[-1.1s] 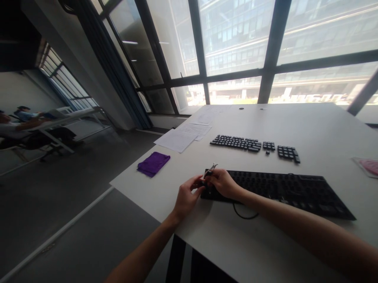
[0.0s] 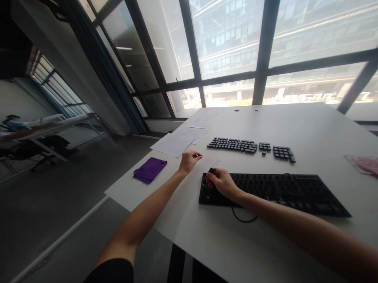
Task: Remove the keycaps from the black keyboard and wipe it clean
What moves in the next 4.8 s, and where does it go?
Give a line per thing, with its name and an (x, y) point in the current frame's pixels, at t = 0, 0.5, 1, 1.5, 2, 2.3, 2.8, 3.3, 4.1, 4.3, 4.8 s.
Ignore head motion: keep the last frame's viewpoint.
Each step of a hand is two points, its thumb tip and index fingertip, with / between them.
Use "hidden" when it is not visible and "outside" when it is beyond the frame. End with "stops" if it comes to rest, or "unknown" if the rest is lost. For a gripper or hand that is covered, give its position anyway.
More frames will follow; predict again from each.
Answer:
wire keycap puller: (211, 172) (210, 172) (214, 168) (207, 181) (206, 188) (206, 189) (211, 183) (214, 177) (225, 167) stops
small black keycap: (201, 156) (206, 148) stops
small black keycap: hidden hidden hidden hidden hidden hidden hidden (210, 190) (216, 171) (214, 173) (215, 174)
left hand: (202, 157)/(201, 155) (208, 149)/(206, 148) (209, 149)/(206, 146) (208, 174)/(212, 173) (209, 184)/(212, 182) (205, 191)/(208, 195) (208, 202)/(210, 196) (208, 197)/(211, 190) (214, 176)/(217, 171) (214, 178)/(215, 168) (214, 178)/(216, 174)
right hand: (206, 173)/(208, 179) (206, 175)/(207, 179) (210, 169)/(210, 175) (208, 186)/(210, 191) (207, 196)/(205, 200) (207, 197)/(207, 201) (212, 191)/(212, 195) (212, 185)/(212, 191) (220, 168)/(218, 173) stops

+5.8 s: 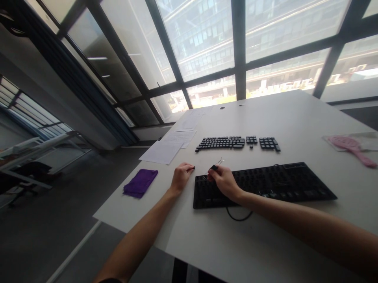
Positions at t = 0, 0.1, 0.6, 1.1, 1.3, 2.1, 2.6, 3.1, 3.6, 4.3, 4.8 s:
wire keycap puller: (214, 169) (214, 169) (213, 169) (213, 169) (214, 169) (207, 180) (206, 187) (208, 188) (212, 180) (220, 169) (221, 167)
small black keycap: (193, 168) (195, 164) (201, 150) stops
small black keycap: hidden hidden hidden hidden hidden hidden hidden hidden (208, 193) (210, 177) (212, 175)
left hand: (193, 169)/(196, 168) (195, 165)/(198, 164) (200, 151)/(202, 150) (200, 151)/(201, 149) (200, 151)/(201, 149) (205, 172)/(210, 172) (205, 188)/(210, 189) (206, 205)/(209, 202) (211, 199)/(211, 192) (212, 181)/(214, 175) (211, 182)/(215, 179)
right hand: (209, 170)/(209, 175) (209, 170)/(209, 175) (208, 171)/(209, 176) (208, 171)/(208, 176) (209, 171)/(209, 176) (207, 185)/(210, 192) (207, 197)/(207, 201) (209, 196)/(209, 201) (210, 186)/(210, 192) (216, 171)/(215, 176) (216, 169)/(216, 174)

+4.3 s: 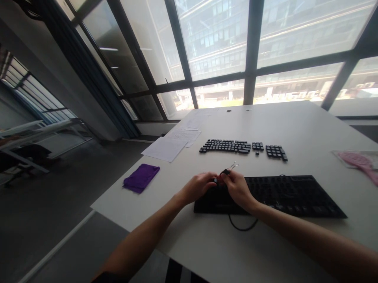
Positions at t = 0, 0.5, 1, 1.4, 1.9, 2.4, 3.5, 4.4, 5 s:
wire keycap puller: (226, 173) (228, 172) (228, 172) (227, 172) (227, 173) (225, 173) (236, 163) (247, 174) (249, 175)
small black keycap: (216, 180) (219, 179) (196, 164) (196, 167) (205, 163) (211, 151) stops
black spacebar keycap: hidden hidden hidden hidden hidden hidden (231, 205) (231, 205) (242, 205)
left hand: (216, 185)/(219, 178) (216, 185)/(220, 183) (198, 164)/(197, 162) (196, 168)/(198, 167) (204, 163)/(206, 163) (210, 153)/(212, 153) (216, 165)/(220, 165) (242, 213)/(234, 209) (242, 211)/(238, 204)
right hand: (222, 174)/(220, 179) (223, 172)/(222, 177) (222, 172)/(221, 177) (222, 172)/(221, 179) (222, 173)/(221, 180) (221, 173)/(219, 180) (232, 165)/(230, 167) (243, 176)/(243, 181) (244, 176)/(244, 180)

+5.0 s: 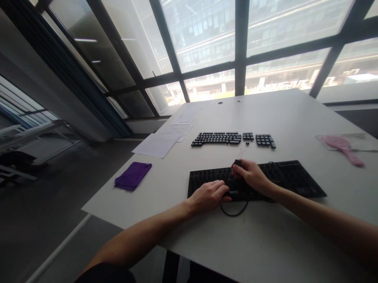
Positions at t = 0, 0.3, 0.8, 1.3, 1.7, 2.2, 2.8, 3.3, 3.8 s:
black spacebar keycap: (230, 193) (224, 180) (200, 151) (212, 150) (215, 146) (214, 150) (214, 152) (214, 151) (217, 155)
left hand: (231, 199)/(227, 193) (222, 185)/(222, 183) (203, 153)/(201, 152) (212, 149)/(211, 145) (209, 147)/(212, 143) (210, 150)/(213, 146) (212, 150)/(212, 151) (211, 150)/(213, 148) (213, 149)/(215, 147)

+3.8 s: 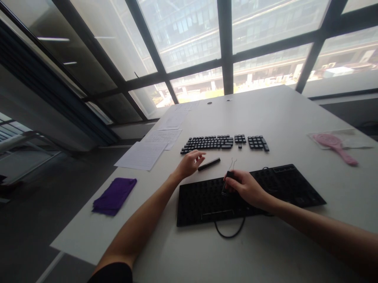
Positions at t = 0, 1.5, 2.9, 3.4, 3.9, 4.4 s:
black spacebar keycap: (209, 164) (203, 163) (203, 161) (207, 161) (205, 157) (204, 153)
left hand: (204, 158)/(206, 155) (201, 165)/(205, 163) (203, 165)/(203, 165) (205, 162)/(209, 161) (203, 157)/(205, 153) (201, 154)/(200, 139)

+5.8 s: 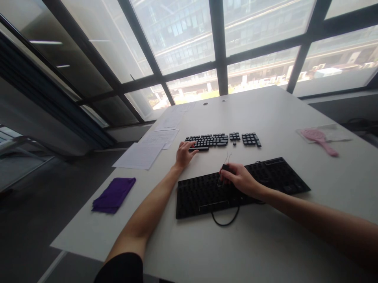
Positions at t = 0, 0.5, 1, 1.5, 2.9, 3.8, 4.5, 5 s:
wire keycap puller: (225, 168) (235, 166) (220, 174) (219, 183) (226, 173) (228, 166) (229, 168) (230, 164)
small black keycap: hidden hidden hidden hidden (219, 182) (212, 157) (212, 149) (213, 150)
black keyboard: (241, 187) (240, 186) (230, 181) stops
left hand: (197, 151)/(196, 143) (218, 188)/(224, 183) (207, 178)/(212, 176) (209, 186)/(216, 185) (218, 191)/(221, 178) (213, 157)/(214, 157) (214, 151)/(212, 150) (213, 152)/(214, 152)
right hand: (220, 173)/(221, 177) (230, 168)/(233, 175) (218, 179)/(220, 183) (219, 190)/(219, 194) (223, 177)/(222, 181) (223, 168)/(225, 175) (223, 170)/(225, 175) (227, 168)/(228, 174)

